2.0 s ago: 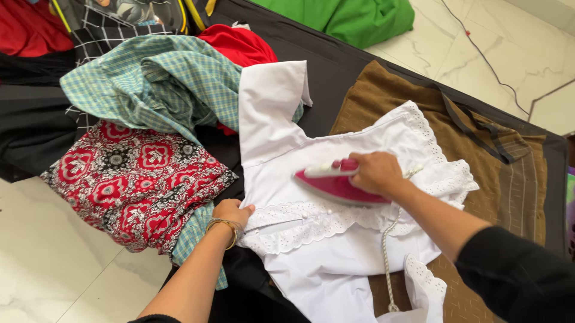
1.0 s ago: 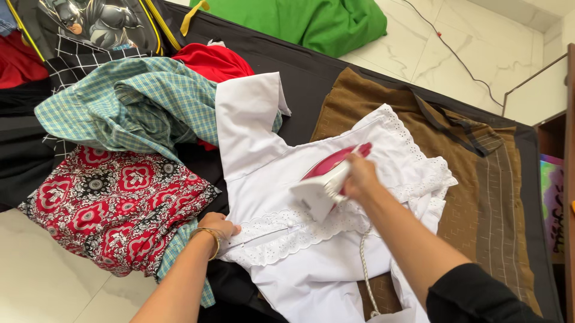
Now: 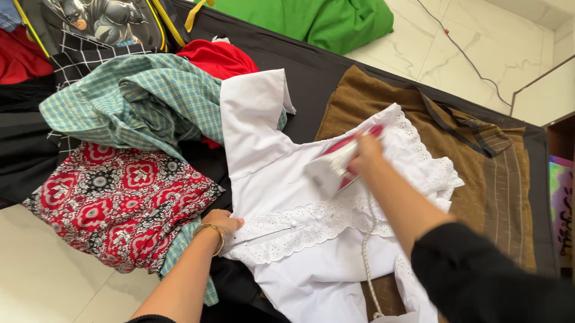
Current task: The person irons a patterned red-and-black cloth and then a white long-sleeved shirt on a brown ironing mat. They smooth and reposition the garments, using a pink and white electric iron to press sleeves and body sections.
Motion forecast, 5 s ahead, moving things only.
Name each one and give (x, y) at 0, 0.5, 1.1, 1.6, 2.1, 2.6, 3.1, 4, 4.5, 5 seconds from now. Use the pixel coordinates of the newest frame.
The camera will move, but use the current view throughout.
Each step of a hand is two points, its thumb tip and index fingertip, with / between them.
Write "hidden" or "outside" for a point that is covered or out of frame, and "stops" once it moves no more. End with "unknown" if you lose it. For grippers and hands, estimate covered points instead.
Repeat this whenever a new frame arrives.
pink and white electric iron: (342, 161) (362, 161) (363, 169) (337, 167) (337, 167) (337, 167) (334, 167) (340, 181) (370, 178) (394, 174)
white long-sleeved shirt with lace trim: (313, 206) (313, 206) (313, 206) (316, 208) (321, 209) (323, 209) (321, 210) (325, 212) (324, 207) (325, 205)
right hand: (357, 133)/(359, 134) (383, 132)/(384, 135) (381, 142)/(379, 144) (396, 168)/(407, 171) (445, 228)/(480, 239) (402, 194)/(418, 189) (339, 142)/(339, 156) (350, 158)/(344, 169) (385, 156)/(382, 166) (409, 152)/(409, 161)

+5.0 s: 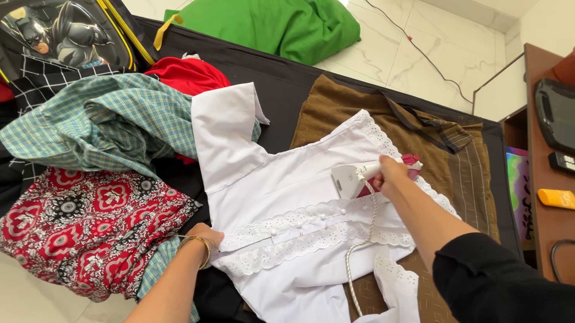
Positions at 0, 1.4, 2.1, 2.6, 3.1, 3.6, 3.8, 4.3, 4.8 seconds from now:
pink and white electric iron: (370, 178) (326, 170) (334, 179) (357, 180) (478, 212) (506, 294) (527, 299) outside outside
white long-sleeved shirt with lace trim: (305, 214) (304, 218) (302, 217) (302, 216) (303, 200) (317, 202) (313, 201) (336, 206) (362, 174)
left hand: (222, 235)/(210, 238) (222, 237)/(212, 240) (220, 238)/(211, 243) (222, 236)/(213, 241) (225, 216)/(221, 226) (231, 203)/(208, 189) (226, 202)/(221, 186) (260, 189)/(275, 187) (273, 153)/(291, 122)
right hand: (382, 156)/(382, 164) (334, 151)/(335, 160) (348, 155)/(348, 162) (368, 156)/(370, 162) (460, 204)/(473, 199) (461, 297)/(471, 292) (473, 294)/(487, 290) (331, 266)/(347, 230) (276, 186)/(312, 148)

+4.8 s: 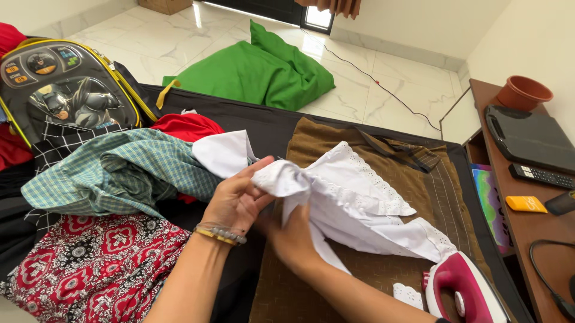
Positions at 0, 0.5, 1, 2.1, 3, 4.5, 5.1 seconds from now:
white long-sleeved shirt with lace trim: (332, 199) (292, 191) (317, 183) (353, 206) (320, 191) (326, 111) (308, 183)
left hand: (254, 189)/(269, 162) (244, 179)/(241, 168) (240, 148)/(239, 147) (259, 100)/(246, 94) (280, 249)/(281, 271) (199, 99)/(219, 90) (191, 216)/(211, 204)
right hand: (260, 218)/(289, 182) (306, 166)/(291, 169) (405, 195)/(402, 182) (457, 137)/(448, 138) (355, 235)/(359, 246) (469, 76)/(458, 56) (442, 200)/(429, 195)

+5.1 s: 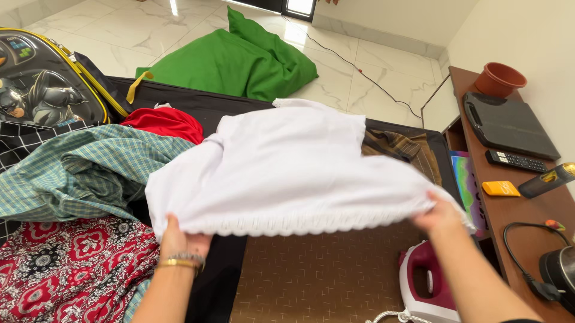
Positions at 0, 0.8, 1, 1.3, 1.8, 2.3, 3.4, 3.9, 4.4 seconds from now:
pink and white electric iron: (424, 284) (424, 284) (424, 284) (424, 284) (424, 284) (424, 284) (424, 284) (470, 266) (357, 258)
white long-sleeved shirt with lace trim: (292, 175) (287, 202) (288, 202) (289, 202) (288, 199) (292, 197) (296, 208) (291, 203) (291, 203)
left hand: (168, 213)/(190, 200) (206, 257)/(201, 268) (217, 257)/(211, 268) (221, 258)/(218, 268) (223, 262)/(221, 267) (230, 265)/(225, 270) (243, 275)/(231, 285) (270, 257)/(269, 293) (262, 287)/(258, 256)
right hand: (426, 189)/(414, 183) (405, 247)/(447, 234) (385, 247)/(408, 233) (353, 277)/(376, 263) (360, 262)/(364, 268) (374, 261)/(384, 253) (400, 284)/(419, 271) (476, 247)/(492, 254) (360, 248)/(369, 237)

